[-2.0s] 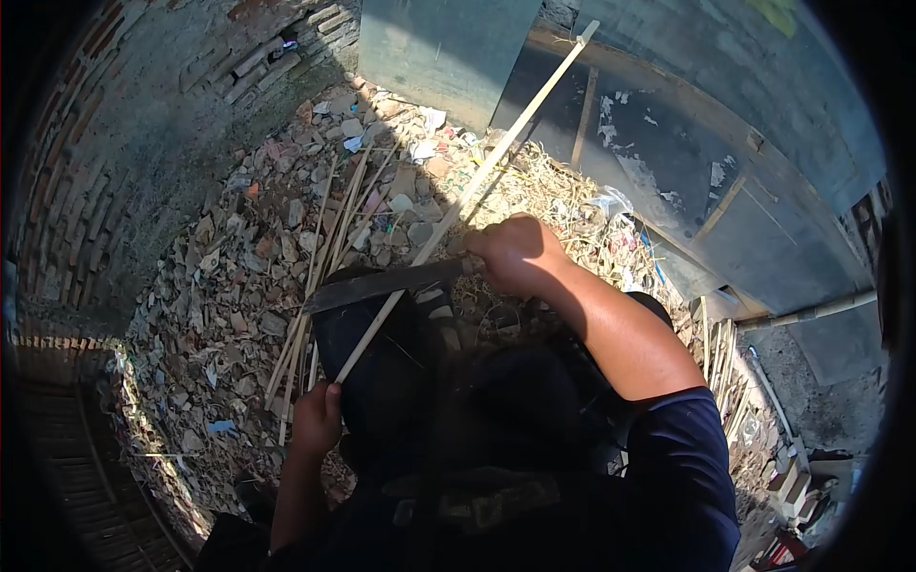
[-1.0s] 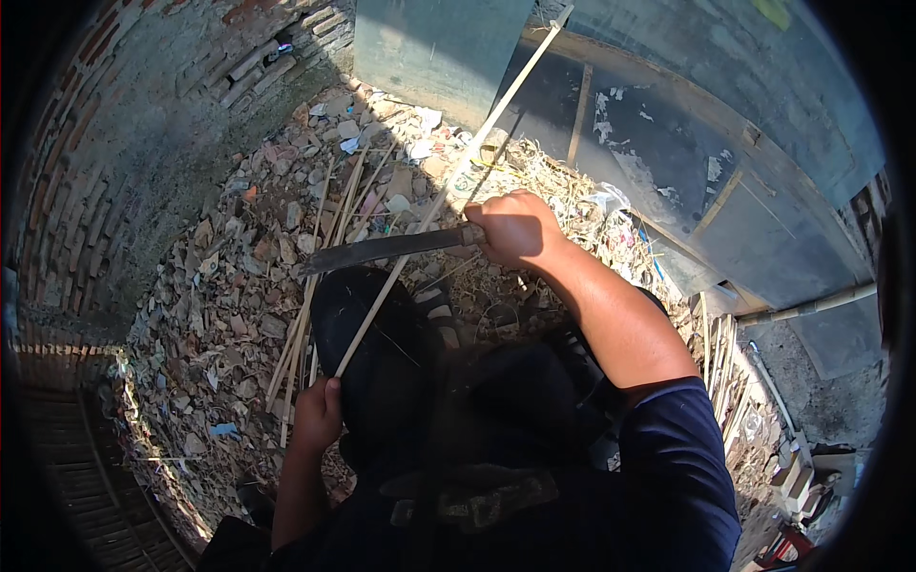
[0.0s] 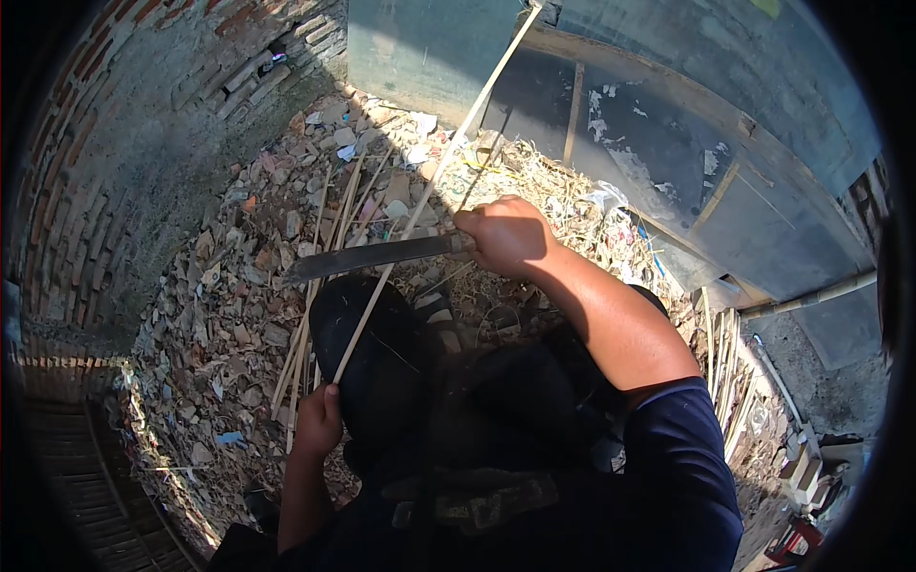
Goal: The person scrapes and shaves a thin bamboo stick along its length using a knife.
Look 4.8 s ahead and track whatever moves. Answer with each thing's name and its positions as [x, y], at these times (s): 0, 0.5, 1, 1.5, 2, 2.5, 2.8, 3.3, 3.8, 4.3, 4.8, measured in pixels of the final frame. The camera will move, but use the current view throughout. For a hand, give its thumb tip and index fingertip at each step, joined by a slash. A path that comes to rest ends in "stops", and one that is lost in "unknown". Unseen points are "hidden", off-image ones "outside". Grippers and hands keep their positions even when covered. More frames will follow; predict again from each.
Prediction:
long thin bamboo stick: [428, 193] [428, 193] [427, 195] [423, 190] [429, 191] [427, 188] [433, 198] [437, 210] [422, 199] [430, 202] [429, 203]
long dark-bladed knife: [384, 253] [379, 280] [373, 286] [390, 227] [375, 302] [376, 284] [412, 215] [402, 227] [456, 125] [401, 239] [406, 216]
left hand: [333, 384]/[336, 403] [332, 385]/[336, 403] [331, 383]/[334, 402] [329, 382]/[333, 401] [331, 381]/[334, 401] [330, 382]/[333, 401] [336, 394]/[338, 414] [341, 410]/[343, 421] [337, 416]/[342, 425] [342, 415]/[342, 424] [346, 414]/[343, 418]
right hand: [475, 246]/[470, 230] [470, 248]/[460, 240] [458, 245]/[465, 241] [486, 237]/[479, 214] [462, 270]/[456, 256] [473, 250]/[459, 243] [506, 215]/[503, 201] [498, 227]/[491, 214] [531, 186]/[532, 167] [500, 238]/[486, 218] [504, 227]/[495, 215]

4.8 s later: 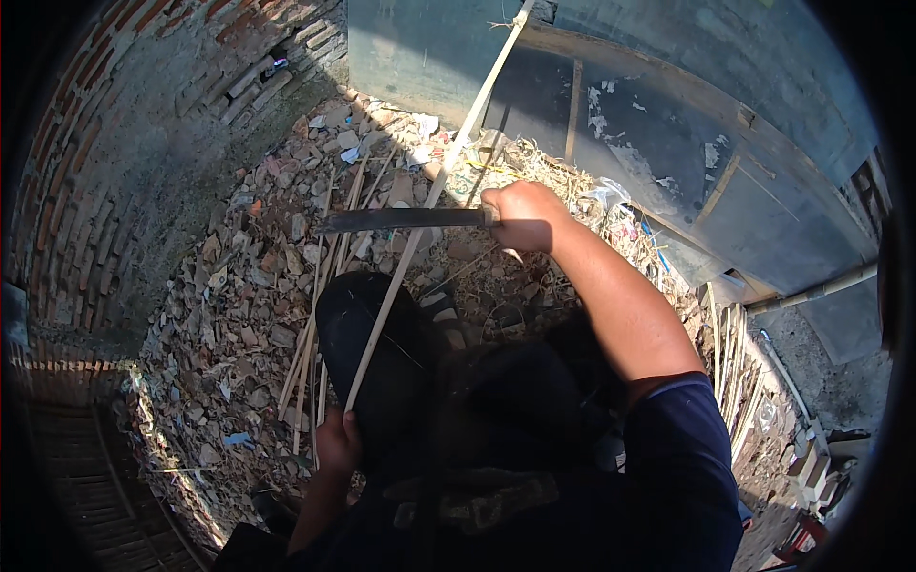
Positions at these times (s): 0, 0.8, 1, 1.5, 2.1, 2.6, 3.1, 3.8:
long thin bamboo stick: [429, 204] [442, 214] [451, 220] [445, 207] [446, 198] [429, 203] stops
long dark-bladed knife: [406, 217] [384, 273] [484, 115] [427, 173] [404, 247] [397, 245] [405, 220] [414, 186]
right hand: [503, 226]/[494, 214] [480, 251]/[463, 235] [537, 180]/[538, 163] [515, 212]/[507, 187] [481, 253]/[487, 228] [482, 248]/[480, 226] [501, 231]/[493, 222] [502, 222]/[493, 197]

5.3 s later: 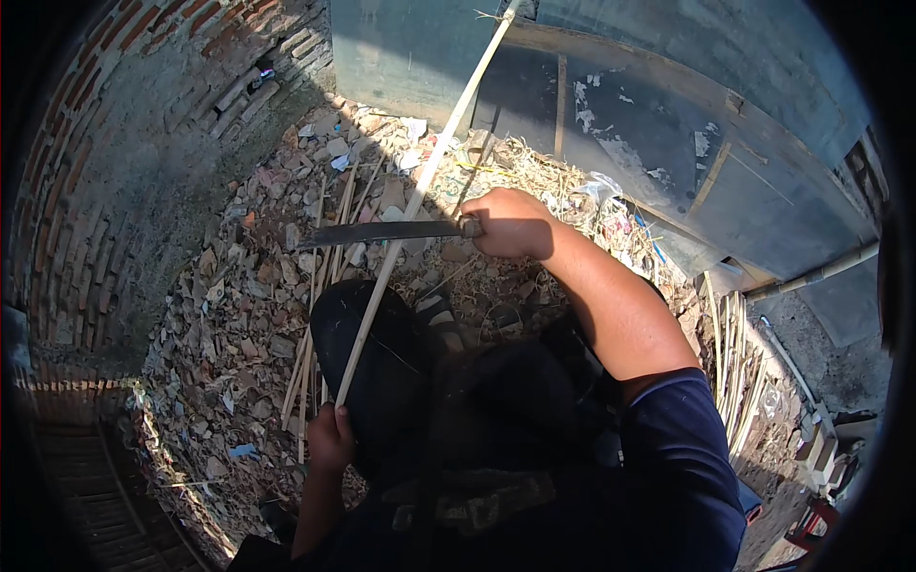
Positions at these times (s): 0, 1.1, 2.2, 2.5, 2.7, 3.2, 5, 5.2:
long thin bamboo stick: [415, 204] [407, 205] [425, 224] [423, 222] [424, 217] [433, 223] [447, 206] [446, 207]
long dark-bladed knife: [389, 230] [397, 187] [413, 182] [390, 231] [386, 229] [420, 176] [402, 134] [408, 124]
left hand: [342, 406]/[340, 418] [339, 405]/[338, 418] [342, 421]/[343, 437] [341, 420]/[342, 434] [344, 416]/[345, 429] [341, 415]/[341, 428] [337, 409]/[336, 424] [334, 408]/[333, 422]
right hand: [479, 243]/[475, 224] [487, 224]/[477, 213] [497, 223]/[487, 207] [479, 250]/[474, 239] [475, 248]/[471, 236] [501, 212]/[498, 198] [471, 229]/[455, 211] [467, 229]/[452, 214]

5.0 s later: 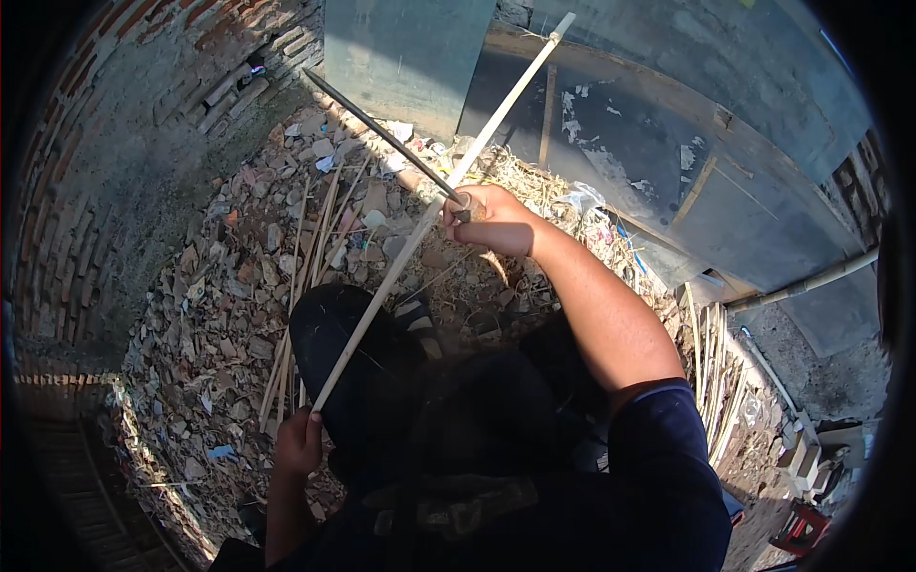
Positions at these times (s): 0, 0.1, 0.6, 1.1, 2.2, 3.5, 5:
long thin bamboo stick: [431, 213] [430, 213] [440, 199] [426, 221] [418, 222] [411, 219] [409, 225]
long dark-bladed knife: [389, 139] [396, 129] [366, 159] [362, 264] [369, 251] [362, 254] [396, 194]
left hand: [315, 412]/[314, 427] [312, 412]/[311, 426] [332, 404]/[314, 396] [329, 397]/[321, 410] stops
right hand: [454, 237]/[439, 218] [450, 237]/[436, 221] [440, 250]/[423, 233] [460, 262]/[448, 243] [468, 258]/[463, 247] [458, 261]/[448, 250] [473, 235]/[465, 227]

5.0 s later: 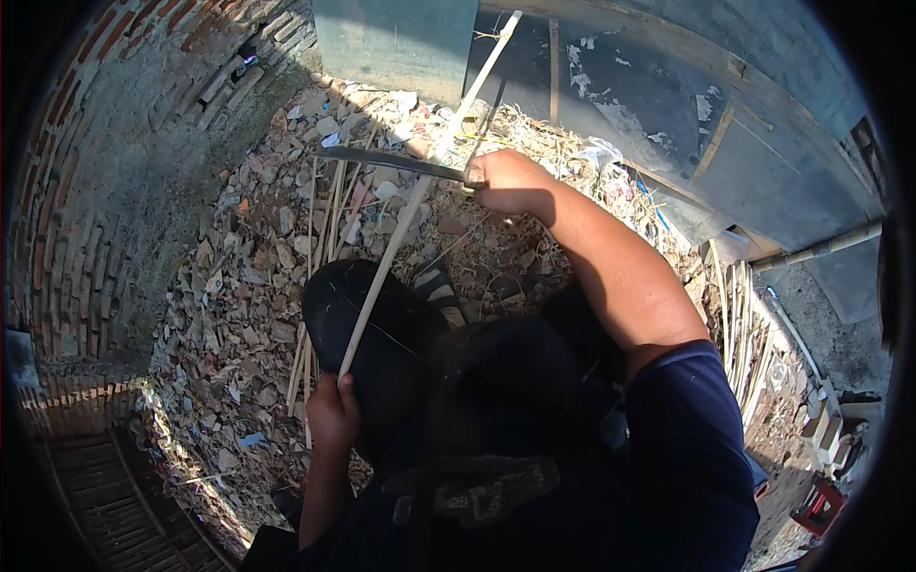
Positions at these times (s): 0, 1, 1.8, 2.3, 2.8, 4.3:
long thin bamboo stick: [418, 193] [412, 183] [414, 176] [412, 171] [423, 163] [402, 172]
long dark-bladed knife: [401, 163] [380, 200] [376, 211] [375, 244] [442, 83] [385, 191]
right hand: [485, 198]/[476, 189] [470, 221]/[465, 208] [474, 215]/[468, 208] [470, 221]/[463, 213] [499, 155]/[509, 124] [480, 210]/[482, 187]

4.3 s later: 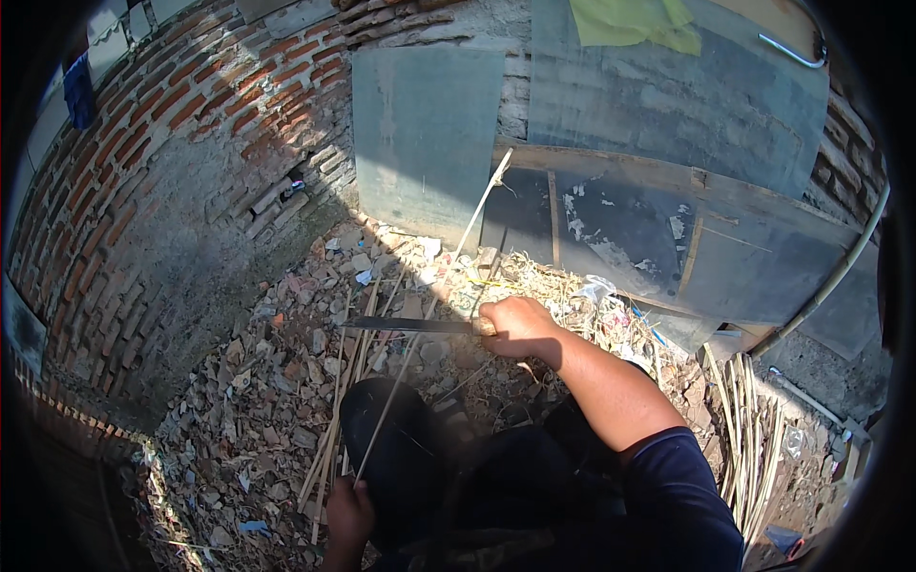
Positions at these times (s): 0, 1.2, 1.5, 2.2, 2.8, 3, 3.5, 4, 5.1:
long thin bamboo stick: [429, 310] [431, 318] [433, 324] [435, 328] [435, 323] stops
long dark-bladed knife: [417, 325] [410, 339] [429, 301] [403, 368] [405, 348] [435, 293] [430, 293] [431, 290] [391, 365]
right hand: [491, 343]/[492, 324] [488, 347]/[484, 333] [499, 333]/[488, 321] [482, 365]/[477, 353] [482, 353]/[477, 342] [491, 329]/[490, 317] [493, 331]/[487, 323] [491, 327]/[488, 319] [468, 366]/[461, 358]

